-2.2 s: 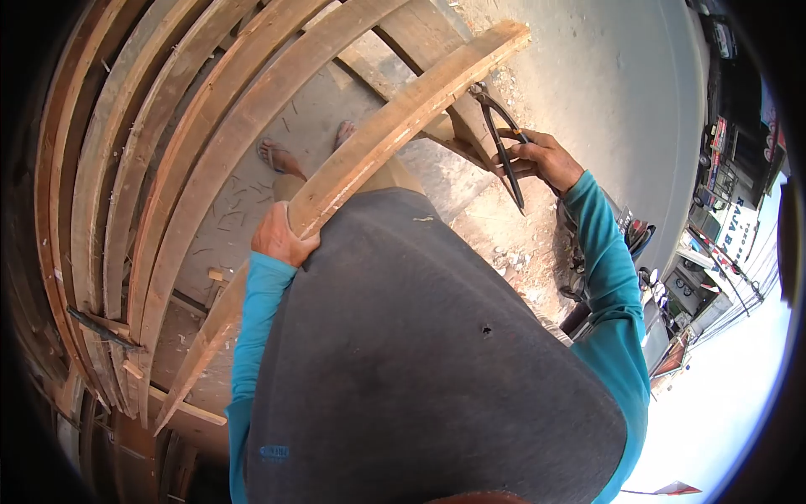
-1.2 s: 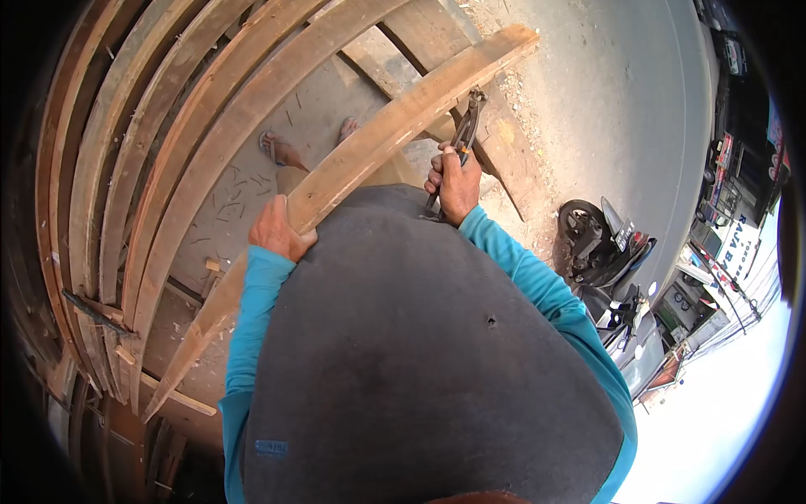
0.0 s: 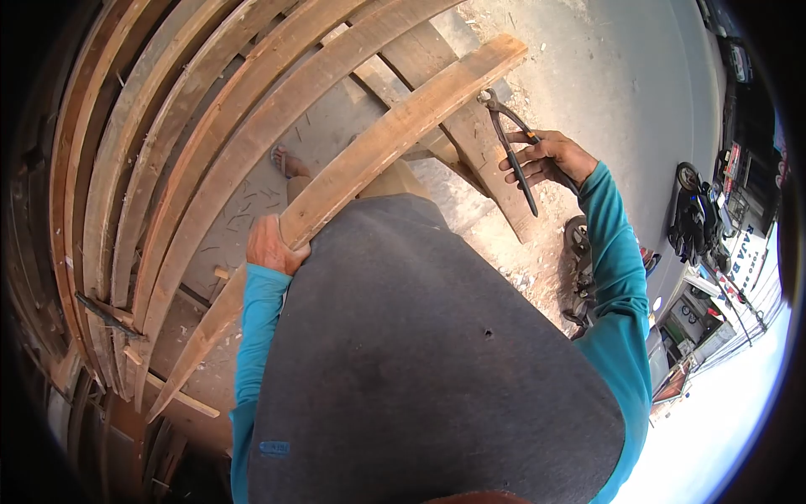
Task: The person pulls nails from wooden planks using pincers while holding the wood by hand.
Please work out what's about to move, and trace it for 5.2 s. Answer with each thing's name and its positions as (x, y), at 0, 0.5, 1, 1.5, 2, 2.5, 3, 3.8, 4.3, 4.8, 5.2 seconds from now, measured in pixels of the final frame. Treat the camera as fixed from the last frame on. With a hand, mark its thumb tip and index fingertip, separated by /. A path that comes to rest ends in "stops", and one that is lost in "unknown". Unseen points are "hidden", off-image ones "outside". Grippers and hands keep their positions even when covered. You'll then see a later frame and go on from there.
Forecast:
long light-brown wooden plank: (327, 192) (330, 194) (328, 191) (329, 191) (332, 192) (314, 212) (330, 189) (326, 191) stops
dark metal pincers: (513, 139) (510, 137) (445, 149) (506, 137) (525, 130) (515, 131) (476, 136) (516, 134) (523, 126) (512, 133) (455, 130)
right hand: (533, 153)/(510, 139) (518, 146)/(495, 149) (427, 161)/(422, 160) (521, 152)/(499, 135) (541, 137)/(519, 127) (514, 126)/(505, 140) (468, 141)/(460, 139) (525, 152)/(508, 129) (536, 127)/(519, 118) (511, 134)/(502, 146) (445, 134)/(436, 136)

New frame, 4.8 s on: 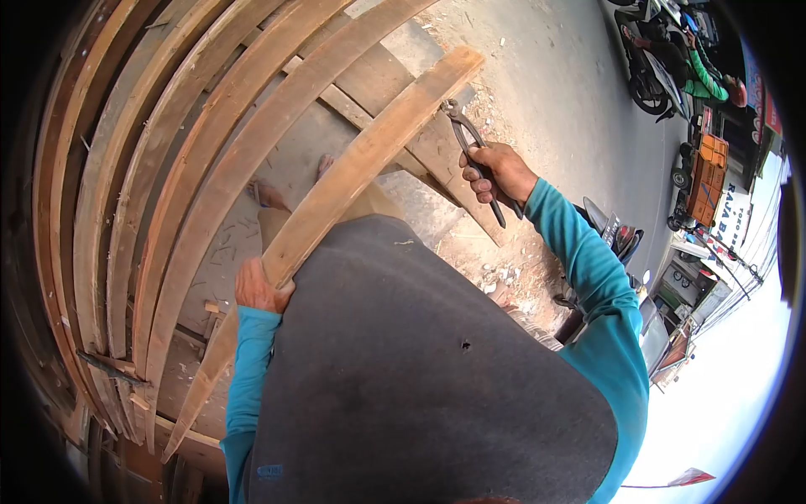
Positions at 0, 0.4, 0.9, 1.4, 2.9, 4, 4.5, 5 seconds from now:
dark metal pincers: (475, 150) (418, 153) (448, 171) (484, 142) (507, 123) (505, 117) (469, 116) (467, 164)
right hand: (473, 152)/(466, 165) (408, 159)/(400, 162) (454, 193)/(442, 175) (490, 160)/(478, 143) (511, 135)/(505, 130) (497, 118)/(501, 130) (459, 120)/(458, 126) (476, 176)/(455, 158)

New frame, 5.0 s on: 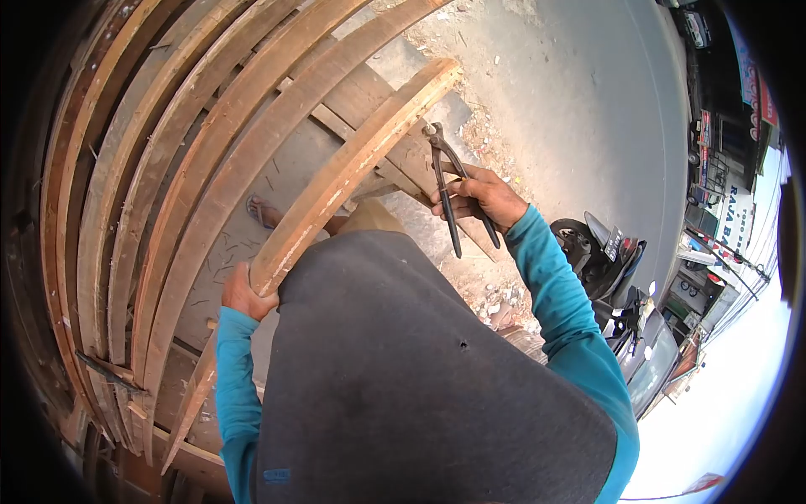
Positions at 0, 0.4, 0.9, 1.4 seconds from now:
dark metal pincers: (450, 175) (494, 123) (503, 110) (477, 128)
right hand: (457, 186)/(439, 170) (504, 126)/(487, 115) (515, 105)/(495, 100) (473, 131)/(462, 132)

